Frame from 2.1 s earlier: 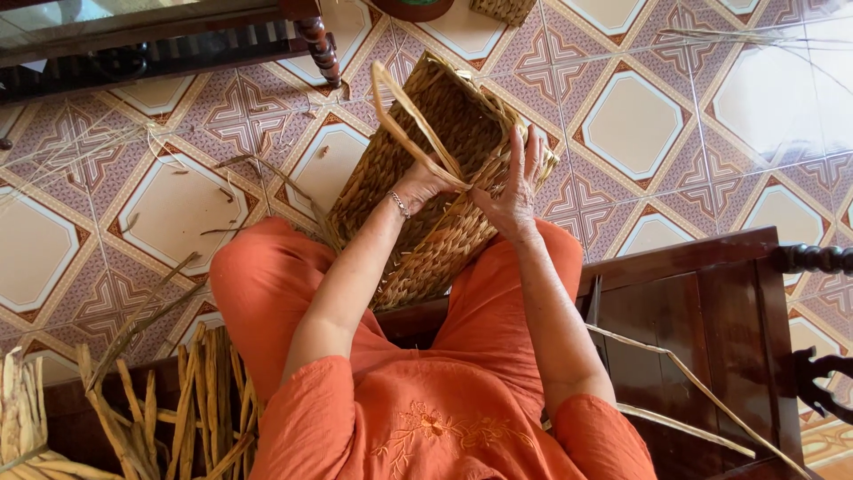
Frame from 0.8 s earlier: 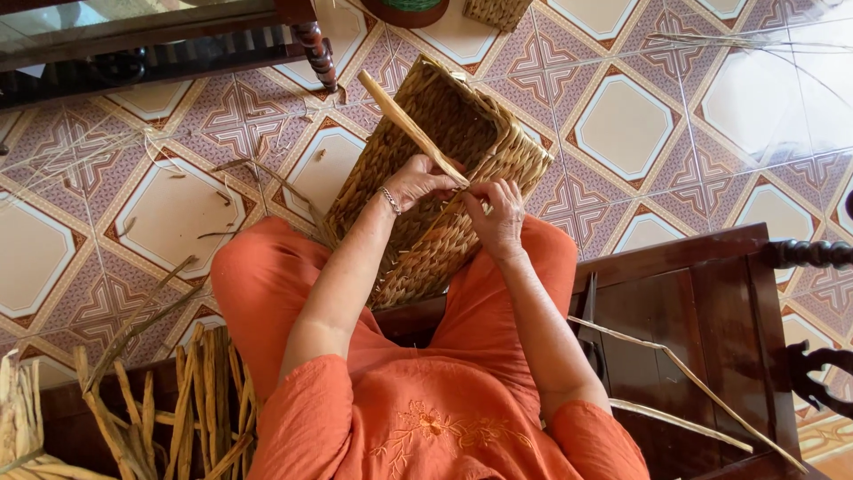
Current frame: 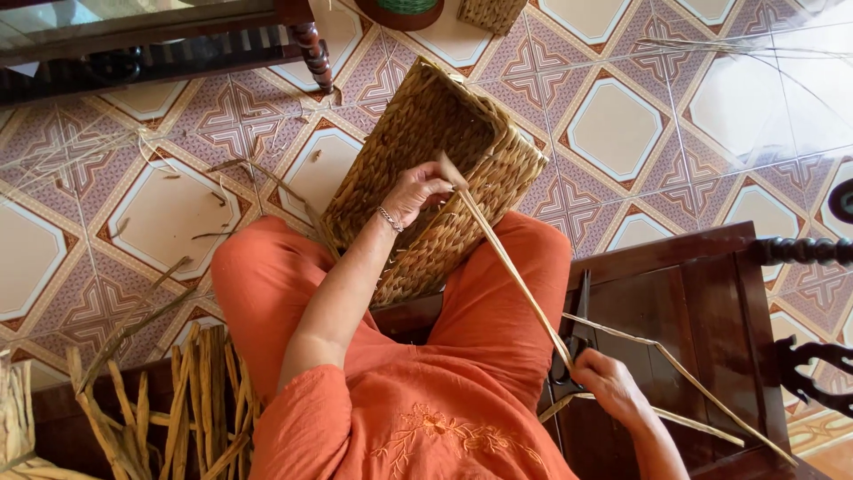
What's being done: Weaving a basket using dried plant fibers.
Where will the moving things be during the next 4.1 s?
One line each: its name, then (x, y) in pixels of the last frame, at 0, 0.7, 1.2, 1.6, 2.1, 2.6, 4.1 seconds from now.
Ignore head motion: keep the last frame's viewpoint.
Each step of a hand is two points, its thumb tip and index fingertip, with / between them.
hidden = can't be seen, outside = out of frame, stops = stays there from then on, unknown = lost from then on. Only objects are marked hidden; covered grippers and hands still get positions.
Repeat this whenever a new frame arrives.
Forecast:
flat dried fiber weaving strand: (513, 271) (507, 262) (530, 316) (526, 321) (468, 276) (378, 172) (395, 151)
left hand: (450, 185)/(454, 177) (455, 184)/(452, 183) (449, 192)/(448, 188) (448, 198)/(444, 194) (442, 188)/(447, 195) (319, 153)/(326, 155) (443, 186)/(436, 168)
right hand: (577, 370)/(581, 378) (496, 230)/(499, 230) (463, 242)/(475, 256) (466, 256)/(478, 272) (466, 187)/(484, 149) (458, 190)/(484, 132) (463, 188)/(505, 136)

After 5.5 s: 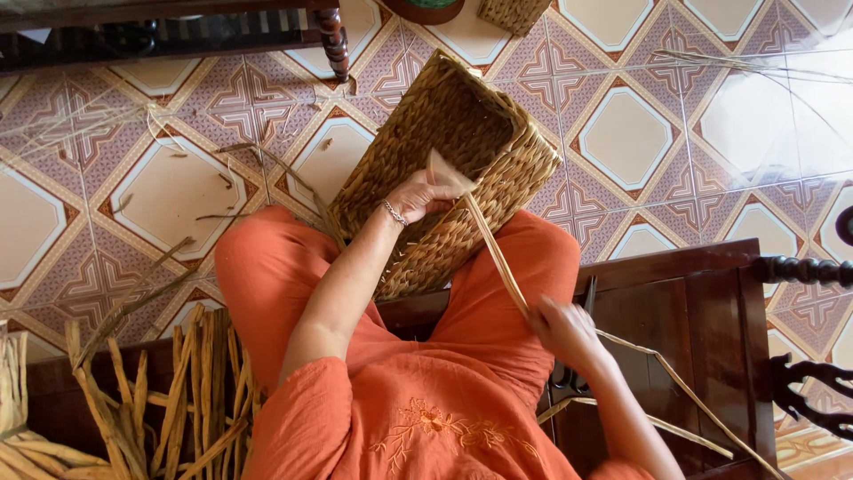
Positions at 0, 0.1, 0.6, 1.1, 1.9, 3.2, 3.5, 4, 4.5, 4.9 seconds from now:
flat dried fiber weaving strand: (489, 243) (508, 277) (521, 306) (467, 222) (494, 265) (480, 227) (384, 159) (307, 126) (369, 136) (404, 146)
left hand: (456, 190)/(458, 181) (458, 190)/(458, 182) (460, 197)/(458, 200) (462, 193)/(454, 196) (444, 199)/(441, 200) (435, 169)/(446, 178) (335, 140)/(342, 144) (263, 102)/(223, 80) (291, 105)/(321, 121) (449, 187)/(446, 176)
right hand: (531, 314)/(543, 320) (564, 370)/(565, 375) (552, 298)/(553, 286) (461, 228)/(470, 239) (465, 208)/(472, 206) (467, 187)/(497, 131) (466, 189)/(490, 142) (467, 185)/(498, 137) (467, 195)/(502, 139) (471, 196)/(505, 142)

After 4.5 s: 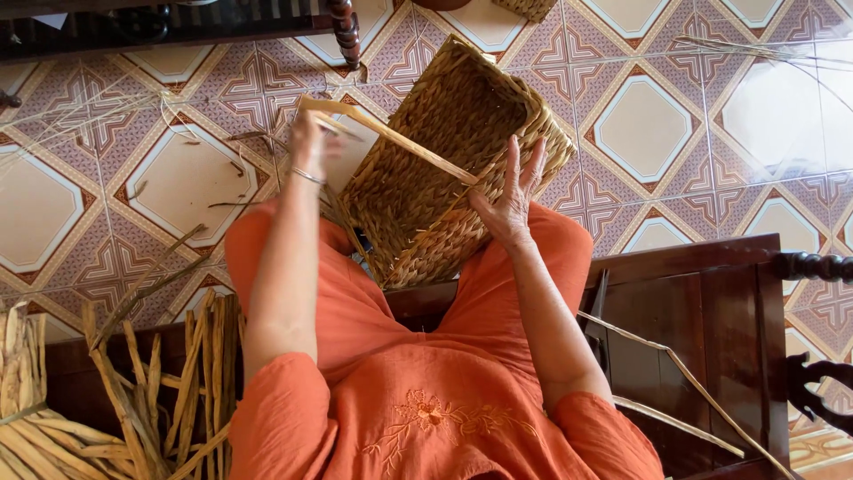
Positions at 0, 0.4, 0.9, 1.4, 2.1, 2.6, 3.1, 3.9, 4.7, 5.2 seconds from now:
flat dried fiber weaving strand: (380, 129) (414, 141) (431, 129) (429, 137) (517, 295) (520, 298) (467, 227) (475, 272) (338, 126) (360, 130)
left hand: (303, 96)/(332, 112) (457, 183)/(455, 171) (466, 190)/(464, 176) (464, 191)/(465, 178) (462, 188)/(465, 175) (467, 192)/(465, 177) (462, 180)/(457, 183) (457, 172)/(448, 191) (303, 102)/(288, 99) (294, 97)/(293, 96)
right hand: (475, 191)/(513, 136) (479, 192)/(516, 139) (477, 193)/(494, 172) (471, 201)/(484, 192) (576, 413)/(577, 412) (484, 223)/(489, 225) (463, 223)/(473, 239) (475, 174)/(470, 159) (469, 189)/(473, 157) (472, 198)/(484, 157)

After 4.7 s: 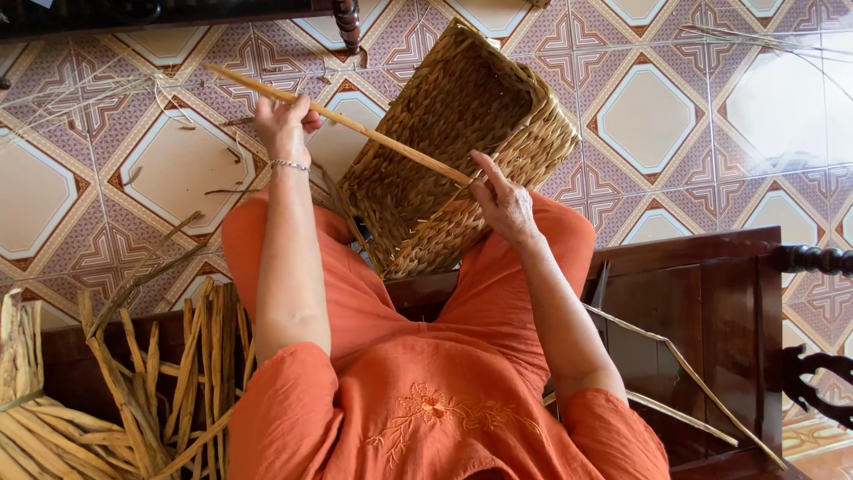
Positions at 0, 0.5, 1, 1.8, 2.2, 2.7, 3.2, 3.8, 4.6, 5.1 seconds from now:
large rectangular woven basket: (456, 149) (461, 154) (459, 150) (455, 153) (456, 150) (460, 153) (452, 149) (457, 149) (496, 112) (488, 158)
flat dried fiber weaving strand: (340, 120) (361, 124) (428, 142) (437, 127) (456, 150) (511, 291) (499, 296) (501, 303) (535, 266) (527, 253)
left hand: (304, 94)/(289, 91) (294, 90)/(293, 89) (458, 173)/(455, 159) (466, 179)/(462, 171) (461, 186)/(463, 166) (461, 189)/(470, 176) (465, 185)/(462, 184) (459, 188)/(455, 183) (505, 160)/(503, 159) (493, 188)/(493, 175)
right hand: (472, 185)/(477, 153) (475, 194)/(488, 153) (481, 190)/(503, 173) (472, 193)/(482, 184) (484, 219)/(493, 222) (557, 404)/(557, 397) (464, 217)/(470, 223) (474, 220)/(482, 226) (538, 181)/(587, 155) (540, 208)/(593, 176)

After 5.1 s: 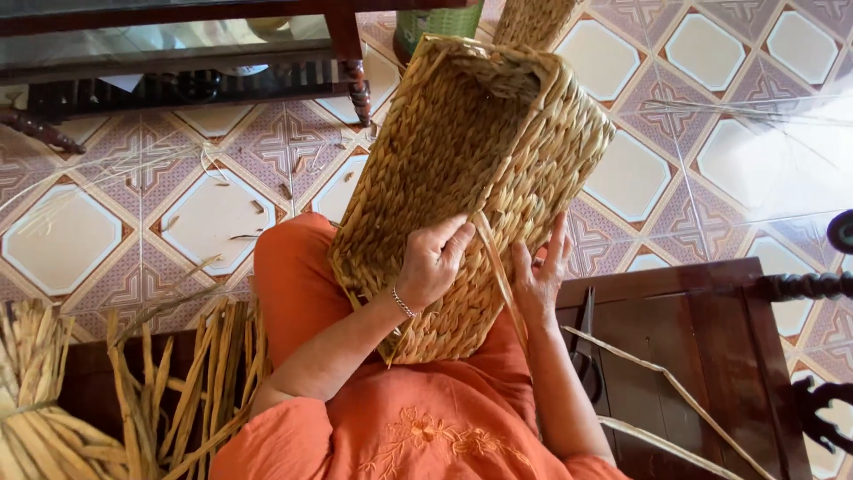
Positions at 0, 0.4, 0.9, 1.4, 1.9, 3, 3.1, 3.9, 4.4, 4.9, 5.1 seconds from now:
large rectangular woven basket: (467, 197) (451, 184) (443, 160) (463, 145) (442, 154) (433, 157) (438, 157) (411, 157) (415, 157) stops
flat dried fiber weaving strand: (504, 284) (486, 263) (471, 225) (472, 234) (465, 236) (443, 306) (427, 280) (287, 137) (331, 158) stops
left hand: (469, 223)/(470, 212) (450, 211)/(452, 198) (430, 193)/(440, 181) (429, 193)/(437, 179) (418, 178)/(425, 166) (417, 180)/(401, 169) (397, 157)/(402, 162) (218, 117)/(161, 107) (247, 136)/(298, 148) (377, 175)/(387, 162) (385, 178)/(394, 160)
right hand: (519, 243)/(565, 212) (504, 219)/(545, 184) (502, 191)/(540, 155) (508, 194)/(545, 163) (497, 189)/(528, 157) (420, 245)/(427, 259) (414, 169)/(406, 169) (403, 180)/(392, 122) (419, 176)/(412, 143) (417, 180)/(418, 174) (413, 181)/(414, 174)

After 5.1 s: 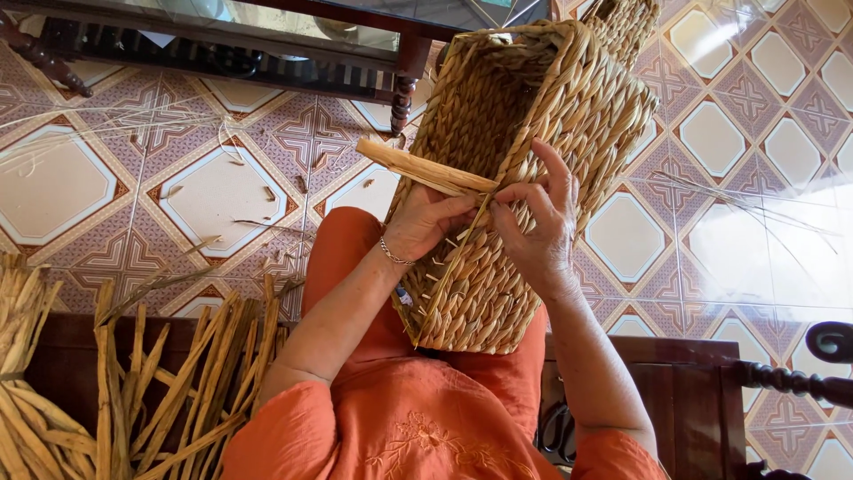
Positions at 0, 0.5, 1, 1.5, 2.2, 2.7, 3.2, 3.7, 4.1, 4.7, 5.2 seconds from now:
flat dried fiber weaving strand: (420, 165) (424, 159) (466, 168) (524, 303) (520, 332) (501, 316) (453, 310) (380, 153) (371, 148) (425, 195) (438, 179)
left hand: (467, 195)/(475, 181) (475, 193)/(485, 177) (466, 184)/(478, 182) (475, 191)/(479, 177) (476, 205)/(466, 173) (484, 207)/(477, 204) (471, 201)/(468, 196) (372, 141)/(347, 125) (368, 151)/(346, 122) (455, 205)/(460, 192) (474, 213)/(478, 193)
right hand: (502, 205)/(506, 199) (498, 211)/(503, 195) (511, 254)/(523, 252) (571, 453)/(578, 444) (494, 268)/(497, 282) (493, 293)/(505, 318) (507, 252)/(487, 253) (496, 223)/(494, 212) (477, 250)/(486, 220) stops

